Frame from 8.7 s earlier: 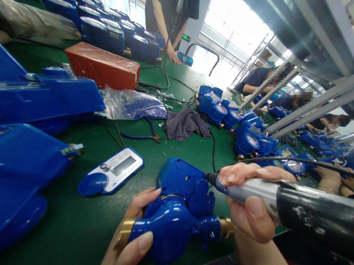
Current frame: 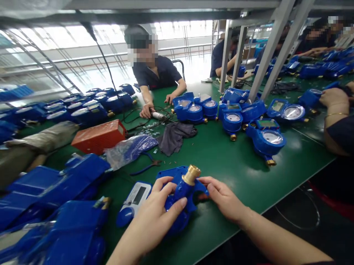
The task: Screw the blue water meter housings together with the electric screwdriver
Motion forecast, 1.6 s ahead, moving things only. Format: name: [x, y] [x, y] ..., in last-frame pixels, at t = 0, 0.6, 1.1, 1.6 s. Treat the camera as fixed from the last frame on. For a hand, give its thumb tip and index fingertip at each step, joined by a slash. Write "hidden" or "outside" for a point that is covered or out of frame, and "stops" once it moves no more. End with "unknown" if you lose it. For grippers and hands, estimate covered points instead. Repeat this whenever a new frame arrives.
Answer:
blue water meter with brass fittings: [177, 197] [173, 210] [176, 213] [180, 212]
left hand: [184, 198]/[181, 194] [184, 208]/[167, 172] [186, 200]/[168, 166] [181, 193]/[172, 177]
right hand: [208, 186]/[198, 182] [200, 189]/[191, 183] [186, 181]/[185, 173] [200, 188]/[196, 175]

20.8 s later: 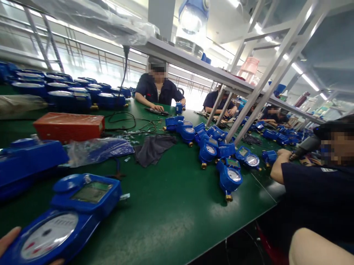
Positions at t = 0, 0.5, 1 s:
blue water meter with brass fittings: [230, 177] [229, 174] [217, 189]

